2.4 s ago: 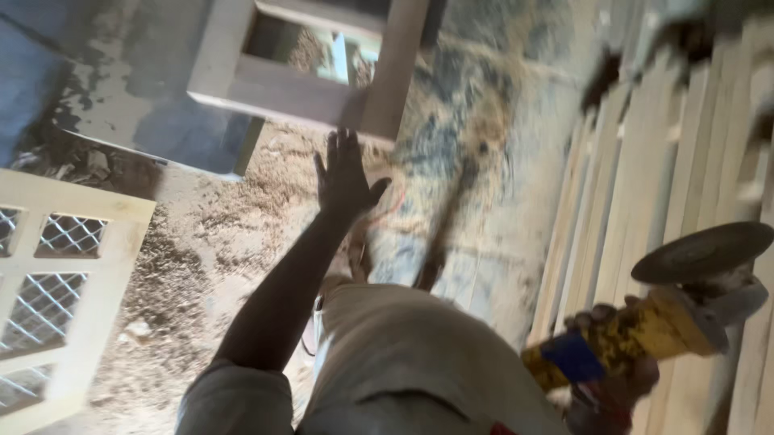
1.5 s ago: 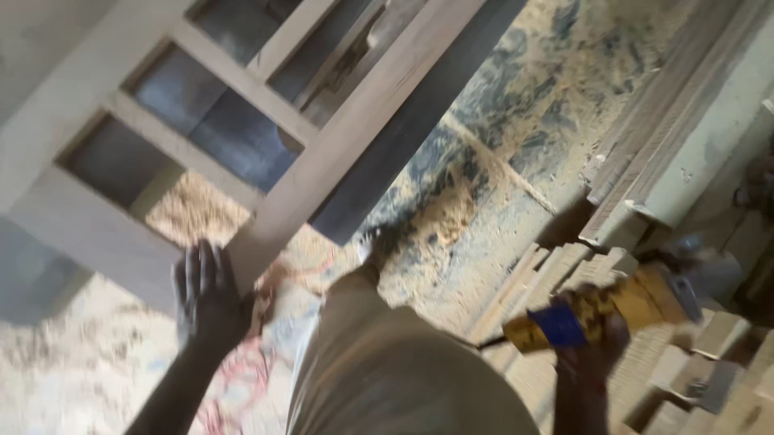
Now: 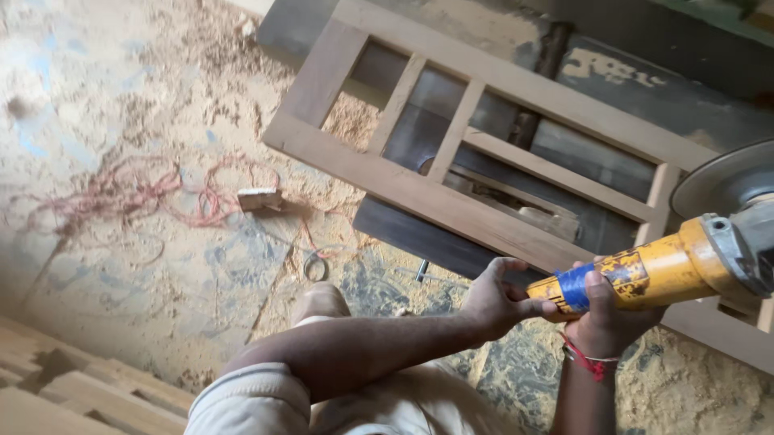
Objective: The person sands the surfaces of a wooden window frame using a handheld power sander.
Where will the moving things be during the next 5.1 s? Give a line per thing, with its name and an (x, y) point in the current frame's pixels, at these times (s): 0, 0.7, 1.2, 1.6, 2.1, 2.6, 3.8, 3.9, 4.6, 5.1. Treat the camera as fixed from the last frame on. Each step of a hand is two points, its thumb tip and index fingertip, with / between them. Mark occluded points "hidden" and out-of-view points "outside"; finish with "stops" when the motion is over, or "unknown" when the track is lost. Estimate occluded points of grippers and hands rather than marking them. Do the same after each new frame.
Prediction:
yellow handheld disc sander: (671, 266) (342, 183) (369, 203) (415, 234) (537, 303) (539, 292) (353, 204) (359, 206) (504, 273) (372, 197)
left hand: (551, 311)/(519, 270) (350, 187)/(355, 186) (379, 210)/(386, 208) (431, 250)/(433, 241) (558, 330)/(552, 312) (551, 303)/(543, 292) (362, 210)/(377, 216) (372, 213)/(385, 220) (512, 284)/(510, 272) (376, 201)/(391, 205)
right hand: (599, 276)/(651, 256) (344, 229)/(360, 184) (380, 241)/(394, 205) (414, 273)/(444, 226) (538, 359)/(561, 307) (535, 345)/(563, 305) (373, 248)/(386, 206) (372, 249)/(387, 209) (499, 314)/(518, 286) (386, 240)/(398, 208)

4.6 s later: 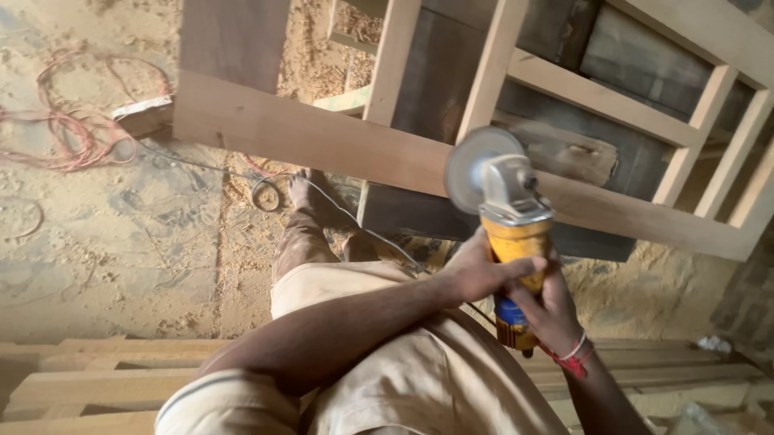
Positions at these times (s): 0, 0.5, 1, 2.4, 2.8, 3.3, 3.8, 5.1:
yellow handheld disc sander: (514, 236) (355, 158) outside (305, 83) outside outside (521, 1) (607, 51)
left hand: (540, 265)/(516, 231) (374, 178)/(383, 168) outside (316, 84)/(327, 71) outside outside outside/(543, 5) (620, 62)/(590, 66)
right hand: (509, 280)/(522, 242) (386, 219)/(388, 167) outside (333, 152)/(342, 83) outside outside (537, 51)/(538, 9) (604, 82)/(600, 60)

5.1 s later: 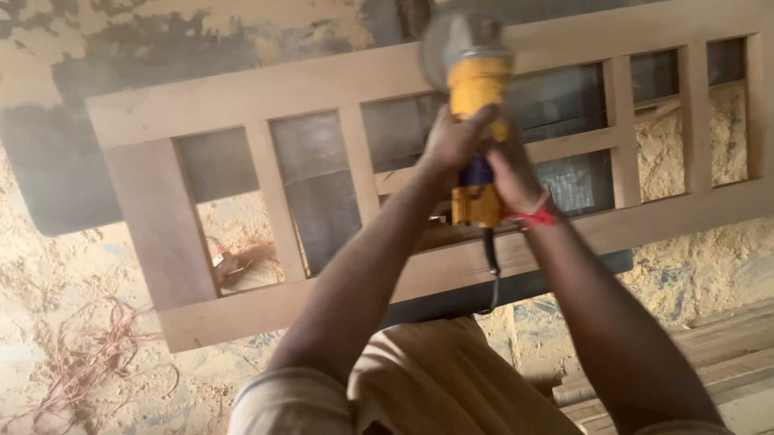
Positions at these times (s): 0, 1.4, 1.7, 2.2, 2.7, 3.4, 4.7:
yellow handheld disc sander: (478, 103) (138, 192) (296, 145) (215, 178) (207, 172) (365, 123) (295, 313)
left hand: (493, 106)/(482, 110) (144, 201)/(163, 183) (295, 145)/(317, 135) (210, 181)/(230, 165) (201, 175)/(222, 160) (377, 122)/(373, 123) (303, 332)/(311, 309)
right hand: (481, 138)/(477, 110) (177, 228)/(161, 172) (322, 176)/(319, 130) (261, 213)/(249, 158) (247, 207)/(237, 154) (379, 158)/(379, 113) (339, 356)/(336, 326)

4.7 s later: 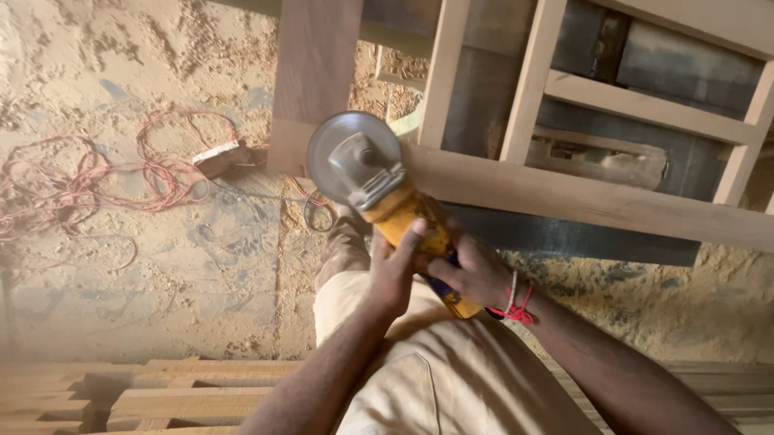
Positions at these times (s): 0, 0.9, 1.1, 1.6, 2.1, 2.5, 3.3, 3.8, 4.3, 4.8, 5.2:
yellow handheld disc sander: (394, 208) (419, 211) (338, 197) (446, 226) (564, 257) (648, 270) (581, 221) (430, 188) (276, 184) (395, 114) outside
left hand: (417, 224)/(413, 209) (438, 223)/(438, 204) (353, 212)/(359, 195) (470, 247)/(465, 222) (596, 284)/(575, 254) (686, 296)/(641, 263) (608, 243)/(568, 213) (452, 204)/(426, 181) (294, 204)/(303, 186) (403, 152)/(413, 148) (419, 176)/(374, 80)
right hand: (425, 265)/(420, 239) (442, 258)/(442, 206) (376, 250)/(379, 194) (463, 279)/(462, 234) (570, 306)/(575, 262) (651, 311)/(647, 278) (575, 268)/(581, 234) (434, 242)/(454, 185) (304, 249)/(311, 194) (412, 178)/(419, 114) outside

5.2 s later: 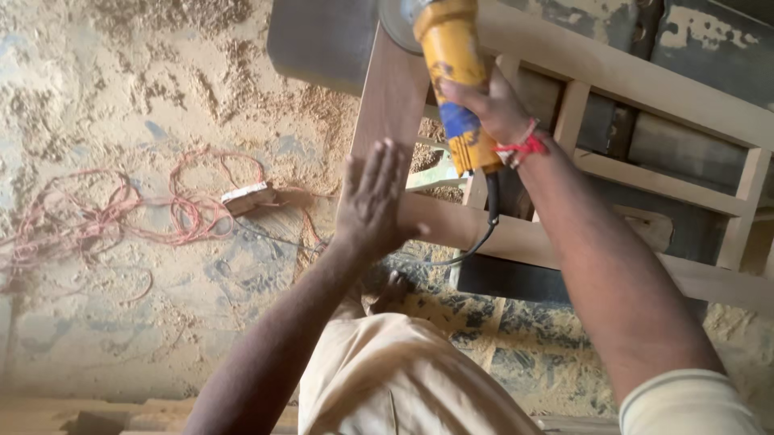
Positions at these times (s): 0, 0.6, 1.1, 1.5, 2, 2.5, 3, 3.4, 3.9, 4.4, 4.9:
yellow handheld disc sander: (450, 51) (433, 231) (437, 258) (444, 274) (548, 311) (626, 319) (424, 244) (280, 218) (393, 194) (383, 232) (469, 266)
left hand: (427, 233)/(394, 151) (435, 246)/(441, 240) (456, 270)/(452, 257) (469, 293)/(463, 273) (579, 337)/(551, 306) (655, 341)/(610, 315) (447, 258)/(426, 237) (308, 233)/(308, 216) (412, 201)/(408, 184) (410, 235)/(412, 223) (494, 283)/(484, 266)
right hand: (445, 90)/(442, 69) (435, 283)/(453, 223) (450, 313)/(455, 258) (457, 329)/(463, 272) (552, 362)/(563, 314) (624, 356)/(624, 321) (430, 299)/(440, 251) (298, 282)/(316, 210) (415, 241)/(419, 190) (409, 279)/(414, 224) (476, 317)/(477, 276)

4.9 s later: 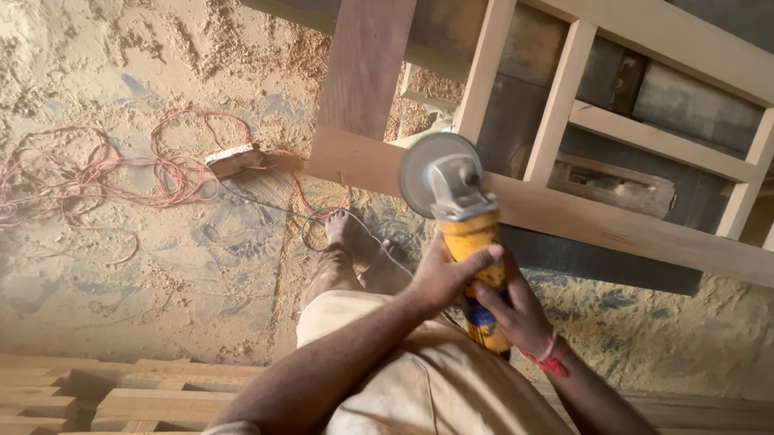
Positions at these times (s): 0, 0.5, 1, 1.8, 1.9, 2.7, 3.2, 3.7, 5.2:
yellow handheld disc sander: (469, 236) (402, 229) (530, 272) (653, 284) (621, 273) (339, 46) (373, 58) (348, 184) (389, 180)
left hand: (494, 252)/(484, 235) (433, 245)/(433, 228) (565, 306)/(553, 283) (692, 310)/(660, 294) (657, 298)/(630, 282) (350, 32)/(358, 36) (403, 49)/(407, 61) (371, 188)/(372, 174) (401, 193)/(407, 190)
right hand: (476, 285)/(477, 245) (424, 287)/(427, 250) (537, 326)/(542, 276) (649, 320)/(643, 289) (620, 312)/(617, 279) (368, 99)/(371, 85) (408, 110)/(405, 57) (383, 236)/(379, 196) (414, 240)/(417, 162)

